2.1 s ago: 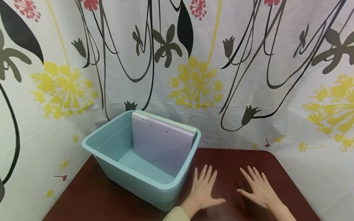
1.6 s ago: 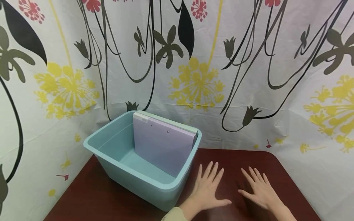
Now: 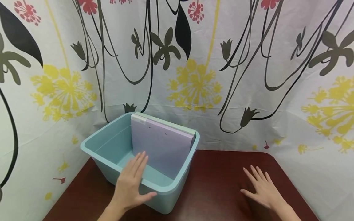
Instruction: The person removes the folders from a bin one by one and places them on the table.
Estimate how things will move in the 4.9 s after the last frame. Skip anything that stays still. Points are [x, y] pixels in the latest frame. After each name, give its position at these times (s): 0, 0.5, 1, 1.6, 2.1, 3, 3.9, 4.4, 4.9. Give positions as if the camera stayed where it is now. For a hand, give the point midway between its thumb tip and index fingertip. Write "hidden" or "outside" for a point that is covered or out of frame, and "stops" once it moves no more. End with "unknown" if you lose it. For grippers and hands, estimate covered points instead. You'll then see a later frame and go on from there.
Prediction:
left hand: [155, 174] [121, 163] [108, 160] stops
right hand: [245, 178] [245, 179] [245, 175] [240, 164] [229, 152] [203, 139] [185, 135] [182, 137] [181, 136]

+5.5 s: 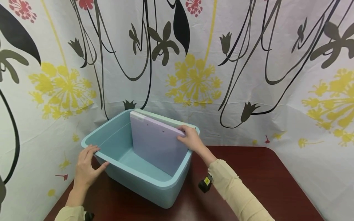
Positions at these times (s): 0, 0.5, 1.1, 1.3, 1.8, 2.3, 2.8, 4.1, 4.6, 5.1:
purple folder: [158, 143] [157, 141] [155, 132] [155, 130] [158, 122] [163, 112] [174, 101] [225, 103] [244, 110] [249, 119]
right hand: [180, 133] [182, 130] [185, 124] [187, 122] [193, 118] [202, 114] [217, 115] [275, 135] [293, 143] [297, 150]

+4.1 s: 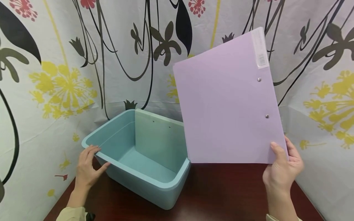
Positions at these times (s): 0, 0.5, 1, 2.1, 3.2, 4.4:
purple folder: [228, 104] [247, 111] [251, 120] [240, 145] [229, 163] [226, 171]
right hand: [279, 137] [296, 145] [300, 152] [281, 167] [267, 181] [260, 187]

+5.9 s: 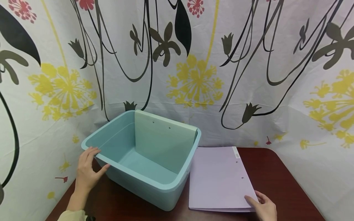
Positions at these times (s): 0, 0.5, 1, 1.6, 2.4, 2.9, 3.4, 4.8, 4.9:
right hand: [253, 194] [252, 197] [254, 199] [254, 199] [256, 197] [254, 191] [246, 177] [228, 155] [226, 154]

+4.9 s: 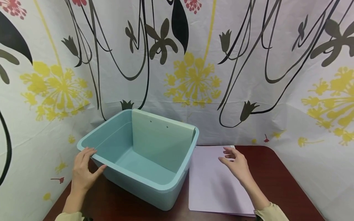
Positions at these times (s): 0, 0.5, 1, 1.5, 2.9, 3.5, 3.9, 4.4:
pale green folder: [161, 141] [161, 141] [161, 141] [161, 141] [161, 141] [160, 140] [161, 137] [162, 127]
right hand: [225, 153] [215, 144] [209, 134] [204, 126] [185, 127] [182, 128] [182, 126] [187, 118]

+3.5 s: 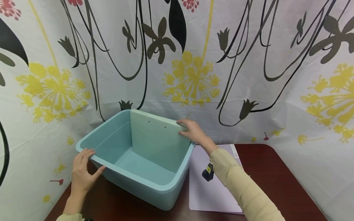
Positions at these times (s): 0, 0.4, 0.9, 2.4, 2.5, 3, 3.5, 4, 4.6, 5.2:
pale green folder: [159, 141] [160, 137] [161, 127] [184, 90] [186, 88] [207, 82] [227, 79] [238, 92] [247, 107] [253, 122]
right hand: [181, 127] [181, 125] [186, 118] [226, 109] [231, 109] [255, 110] [277, 113] [288, 122] [295, 135] [299, 145]

